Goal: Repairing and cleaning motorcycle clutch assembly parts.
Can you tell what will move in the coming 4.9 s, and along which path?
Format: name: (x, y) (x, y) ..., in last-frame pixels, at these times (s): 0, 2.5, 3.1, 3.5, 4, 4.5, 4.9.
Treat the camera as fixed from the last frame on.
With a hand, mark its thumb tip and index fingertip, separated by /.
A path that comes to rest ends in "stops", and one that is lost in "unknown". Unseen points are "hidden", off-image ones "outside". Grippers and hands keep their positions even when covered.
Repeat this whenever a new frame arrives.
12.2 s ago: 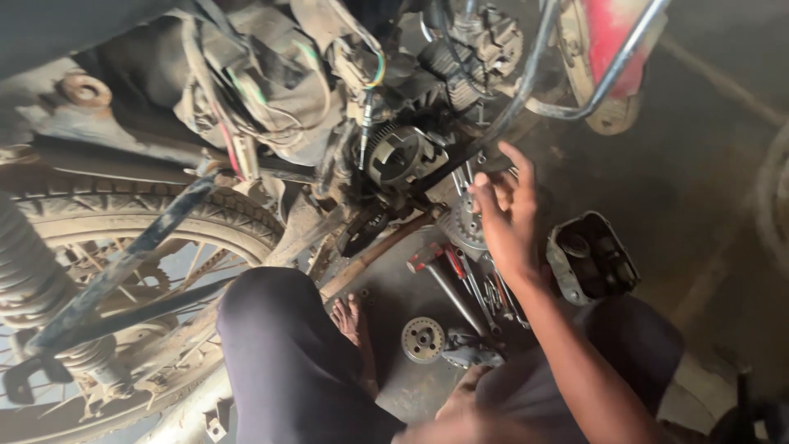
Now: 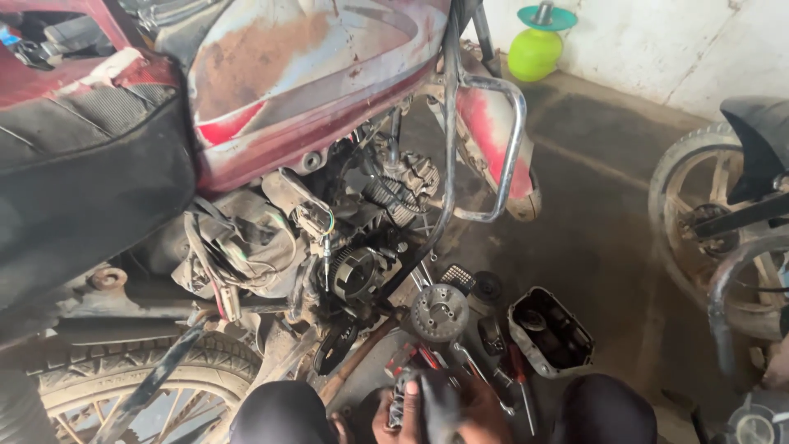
grey cleaning rag: (428, 405) (433, 309) (406, 335) (452, 326) (409, 328) (427, 322) (456, 245)
right hand: (446, 403)/(430, 377) (448, 294)/(451, 276) (405, 333)/(405, 318) (511, 270)/(465, 249) (433, 314)/(419, 274) (449, 298)/(443, 300) (473, 226)/(463, 207)

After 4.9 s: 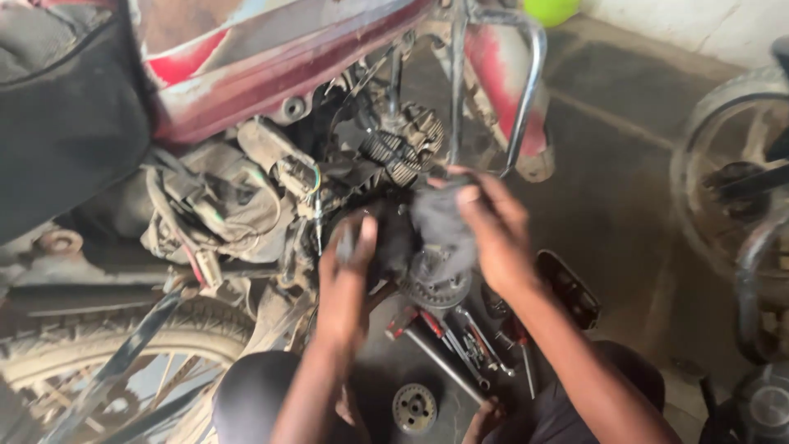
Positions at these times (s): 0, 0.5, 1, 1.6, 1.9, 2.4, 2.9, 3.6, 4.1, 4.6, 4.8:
grey cleaning rag: (441, 220) (430, 211) (396, 261) (380, 276) (379, 273) (413, 292) (374, 264) (400, 290) (408, 273) (424, 290) (431, 294)
round metal clutch pressure plate: (436, 274) (436, 274) (432, 274) (428, 274) (436, 243) (431, 241) (418, 280) (441, 272) (423, 324) (449, 261) (443, 251)
left hand: (366, 231)/(375, 225) (373, 226)/(402, 218) (379, 235)/(382, 226) (360, 247)/(366, 237) (363, 246)/(370, 237) (403, 261)/(402, 247) (385, 249)/(379, 229) (411, 270)/(415, 243) (415, 265)/(410, 237) (419, 267)/(429, 262) (419, 267)/(423, 253)
right hand: (461, 198)/(451, 175) (432, 222)/(428, 206) (438, 221)/(433, 207) (453, 270)/(454, 276) (467, 245)/(462, 251) (454, 240)/(449, 240) (441, 258)/(427, 259) (459, 248)/(442, 240) (431, 293)/(422, 300) (471, 235)/(457, 236) (473, 227)/(458, 229)

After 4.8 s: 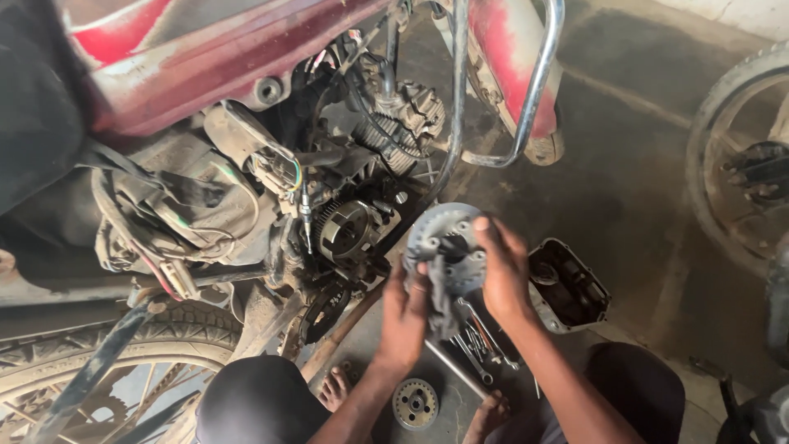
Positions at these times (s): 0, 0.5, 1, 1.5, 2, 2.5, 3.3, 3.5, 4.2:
grey cleaning rag: (438, 296) (435, 287) (452, 315) (415, 268) (418, 259) (444, 319) (419, 268) (411, 284) (435, 284)
round metal clutch pressure plate: (451, 249) (462, 289) (454, 260) (450, 276) (451, 281) (450, 265) (451, 278) (443, 268) (460, 244)
left hand: (424, 266)/(429, 249) (433, 268)/(440, 272) (437, 295)/(427, 273) (422, 258)/(426, 249) (439, 263)/(430, 247) (428, 279)/(433, 279) (423, 260)/(421, 251) (409, 259)/(409, 249) (434, 271)/(426, 262)
right hand: (486, 223)/(468, 223) (455, 242)/(468, 266) (483, 222)/(477, 249) (469, 230)/(463, 253) (462, 236)/(456, 258) (474, 227)/(467, 252) (458, 227)/(445, 253) (461, 223)/(468, 256) (515, 225)/(479, 243)

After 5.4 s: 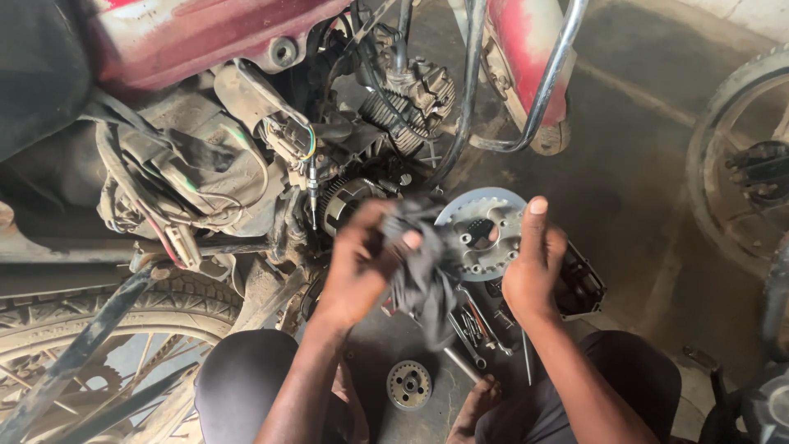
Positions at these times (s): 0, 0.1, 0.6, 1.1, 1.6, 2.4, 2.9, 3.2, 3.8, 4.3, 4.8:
grey cleaning rag: (420, 269) (412, 247) (429, 276) (426, 276) (463, 295) (438, 286) (448, 288) (445, 286) (436, 282) (442, 265) (456, 280)
round metal clutch pressure plate: (482, 233) (480, 233) (466, 272) (459, 264) (472, 240) (466, 268) (454, 246) (461, 244) (462, 260) (471, 252) (459, 252)
left hand: (418, 245)/(410, 219) (409, 231)/(401, 205) (428, 281)/(441, 229) (435, 256)/(431, 227) (443, 265)/(446, 247) (439, 256)/(441, 249) (438, 280)/(435, 256) (424, 260)/(435, 255) (432, 253)/(446, 256) (436, 246)/(438, 252) (440, 270)/(445, 262)
right hand: (538, 207)/(499, 235) (537, 208)/(497, 235) (484, 235)/(470, 265) (481, 229)/(476, 263) (524, 210)/(509, 253) (474, 218)/(465, 250) (498, 205)/(497, 250) (507, 206)/(493, 235) (485, 211)/(471, 239) (502, 201)/(486, 224) (479, 206)/(470, 228)

